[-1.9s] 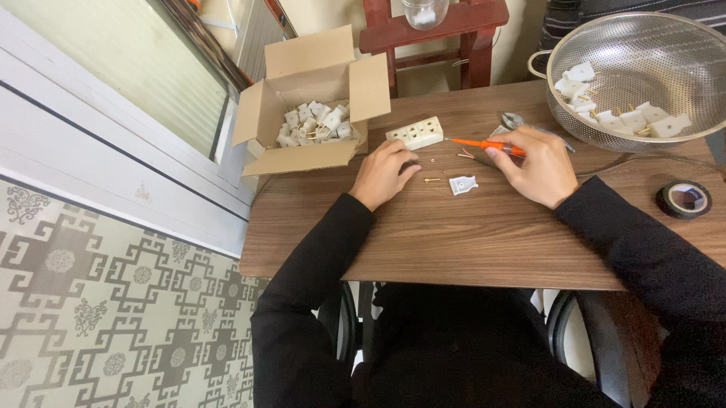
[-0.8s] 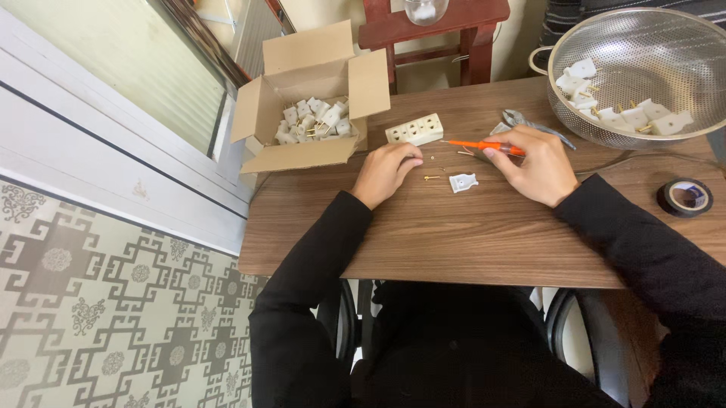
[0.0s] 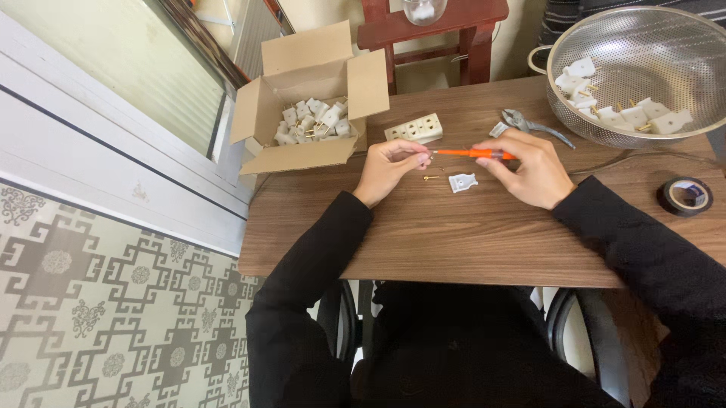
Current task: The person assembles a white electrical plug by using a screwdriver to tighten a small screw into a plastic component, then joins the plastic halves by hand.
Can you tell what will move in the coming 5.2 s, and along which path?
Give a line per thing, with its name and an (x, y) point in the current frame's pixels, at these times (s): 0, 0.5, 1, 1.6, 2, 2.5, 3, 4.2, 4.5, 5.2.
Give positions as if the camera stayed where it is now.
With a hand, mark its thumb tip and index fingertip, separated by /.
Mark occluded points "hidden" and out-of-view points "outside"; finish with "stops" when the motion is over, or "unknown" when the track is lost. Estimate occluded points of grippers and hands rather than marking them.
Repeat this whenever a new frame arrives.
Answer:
brass plug pin: (429, 155) (429, 155) (428, 157) (428, 156) (428, 155) (429, 155) (429, 157) hidden hidden (445, 166)
left hand: (428, 156)/(428, 147) (427, 154)/(427, 146) (427, 155)/(427, 147) (427, 153)/(427, 145) (426, 154)/(426, 145) (426, 153)/(426, 144) (428, 156)/(428, 147) (425, 150)/(425, 140) (432, 159)/(431, 144) (443, 166)/(441, 150)
right hand: (479, 160)/(475, 149) (480, 161)/(475, 150) (476, 160)/(472, 153) (477, 159)/(473, 152) (478, 161)/(473, 153) (479, 160)/(473, 153) (479, 162)/(474, 157) (488, 156)/(489, 145) (486, 166)/(487, 155) (475, 163)/(474, 149)

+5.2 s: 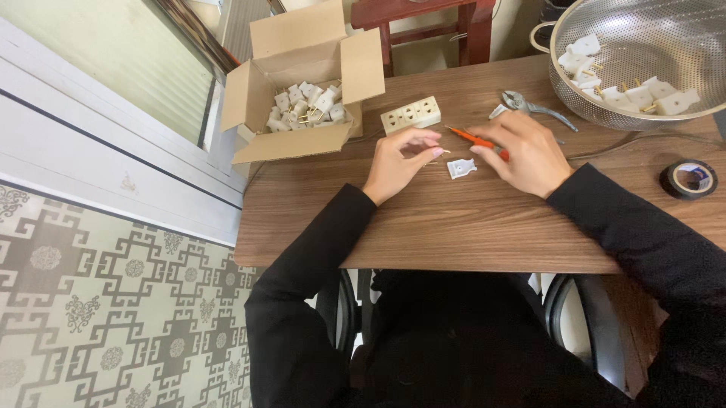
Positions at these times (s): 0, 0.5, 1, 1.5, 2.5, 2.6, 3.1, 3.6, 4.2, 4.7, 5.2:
white plug base half: (462, 168) (462, 168) (462, 168) (462, 168) (462, 168) (462, 168) (462, 168) (455, 171) (448, 175) (450, 175) (452, 170)
brass plug pin: (444, 151) (467, 135) (493, 118) (489, 126) (491, 125) (485, 135) (466, 153) (446, 171) hidden hidden (439, 166)
left hand: (442, 151)/(440, 134) (462, 155)/(464, 140) (466, 185)/(469, 156) (428, 152)/(428, 147) (436, 165)/(433, 160) (445, 171)/(444, 155) (444, 173)/(443, 170) (443, 173)/(442, 176) (443, 173)/(436, 178) (444, 180)/(440, 177) (443, 176)/(441, 155)
right hand: (475, 148)/(474, 133) (468, 157)/(464, 153) (499, 117)/(499, 117) (490, 126)/(495, 128) (504, 122)/(499, 125) (493, 129)/(492, 132) (448, 167)/(446, 170) (449, 185)/(454, 167) (450, 190)/(456, 176) (456, 181)/(456, 175) (454, 181)/(453, 165)

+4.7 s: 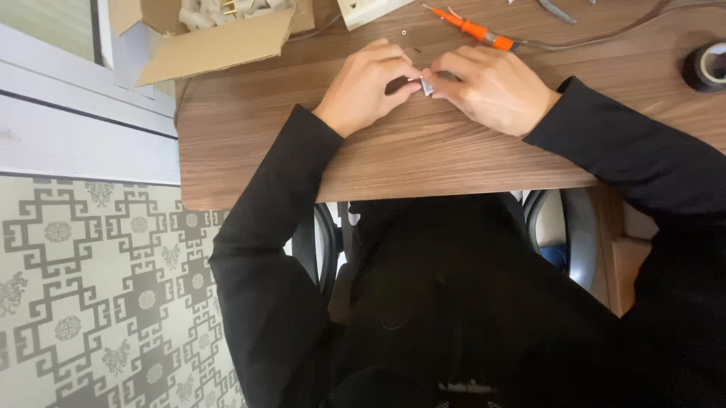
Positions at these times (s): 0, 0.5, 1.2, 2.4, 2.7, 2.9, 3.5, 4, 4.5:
brass plug pin: (403, 67) (403, 67) (392, 52) (432, 59) (433, 66) (433, 69) (429, 78) (425, 84) (425, 84)
left hand: (421, 87)/(417, 84) (419, 82)/(416, 52) (385, 48)/(380, 53) (431, 65)/(430, 51) (431, 73)/(432, 56) (427, 76)/(428, 67) (417, 75)/(417, 76) (419, 81)/(419, 82) (419, 82)/(416, 81)
right hand: (436, 87)/(436, 79) (434, 87)/(432, 65) (439, 73)/(436, 54) (444, 65)/(441, 59) (444, 65)/(442, 62) (442, 69)/(440, 67) (450, 59)/(446, 59) (434, 87)/(437, 77) (435, 84)/(433, 79)

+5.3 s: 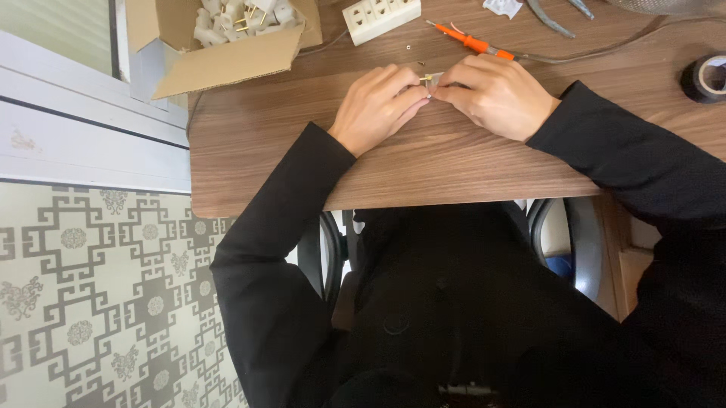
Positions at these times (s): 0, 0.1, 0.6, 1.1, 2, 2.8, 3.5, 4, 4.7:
white plug cover half: (503, 7) (503, 7) (503, 7) outside (498, 5) (507, 10) (436, 81) (433, 83) (430, 71)
left hand: (427, 95)/(420, 96) (427, 94)/(420, 95) (429, 98)/(419, 97) (428, 91)/(421, 94) (431, 96)/(424, 91) (365, 61)/(428, 41) (439, 100)/(433, 72) (444, 104)/(436, 69) (432, 88)/(427, 43)
right hand: (451, 88)/(436, 89) (444, 90)/(438, 89) (440, 98)/(449, 99) (497, 11)/outside (487, 21)/(501, 12) (505, 11)/outside (450, 89)/(444, 89) (445, 93)/(441, 91) (444, 82)/(431, 74)

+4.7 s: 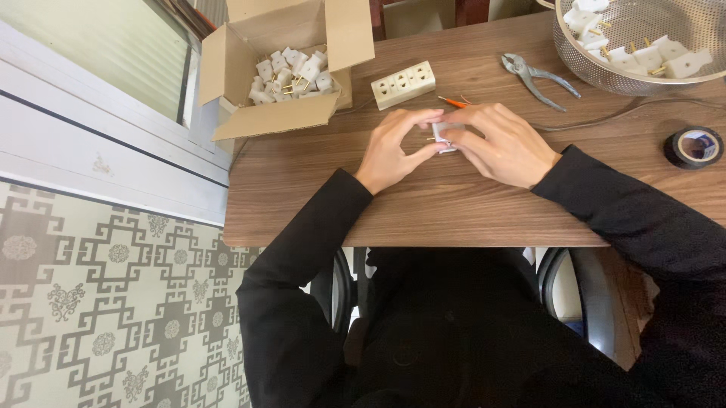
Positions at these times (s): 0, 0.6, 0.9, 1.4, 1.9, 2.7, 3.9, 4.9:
white plug base half: (445, 145) (445, 143) (446, 144) (447, 146) (447, 146) (447, 147) (448, 149) (460, 130)
white plug cover half: (444, 133) (446, 135) (447, 134) (448, 134) (457, 135) (451, 143) (449, 144) (462, 126)
brass plug pin: hidden hidden hidden hidden (434, 150) (434, 150) hidden (447, 131)
left hand: (445, 147)/(441, 112) (448, 152)/(444, 113) (447, 149)/(443, 114) (447, 149)/(445, 116) (437, 161)/(435, 110) (442, 156)/(442, 129) (444, 156)/(438, 142) (456, 137)/(455, 118)
right hand: (455, 142)/(444, 135) (452, 145)/(448, 133) (454, 144)/(448, 131) (455, 142)/(449, 131) (459, 140)/(451, 128) (452, 150)/(445, 137) (453, 153)/(448, 144) (456, 129)/(461, 117)

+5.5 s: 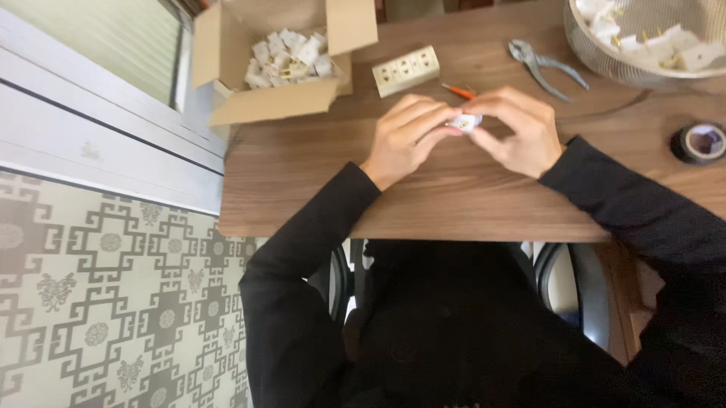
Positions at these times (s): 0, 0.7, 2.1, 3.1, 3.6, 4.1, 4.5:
white plug base half: (464, 125) (459, 107) (450, 98) (408, 78) (439, 116) (436, 118) (433, 117)
white plug cover half: (466, 120) (463, 105) (452, 94) (411, 73) (439, 111) stops
brass plug pin: (449, 125) (448, 111) hidden (386, 76) hidden hidden hidden
left hand: (455, 127)/(458, 112) (461, 115)/(454, 89) (440, 100)/(441, 84) (404, 76)/(401, 57) (444, 105)/(441, 90) (441, 102)/(441, 94) (435, 100)/(437, 91)
right hand: (463, 125)/(463, 112) (465, 110)/(461, 104) (463, 103)/(467, 84) (428, 104)/(430, 101) (448, 113)/(454, 112) (450, 118)/(451, 120) (448, 120)/(447, 117)

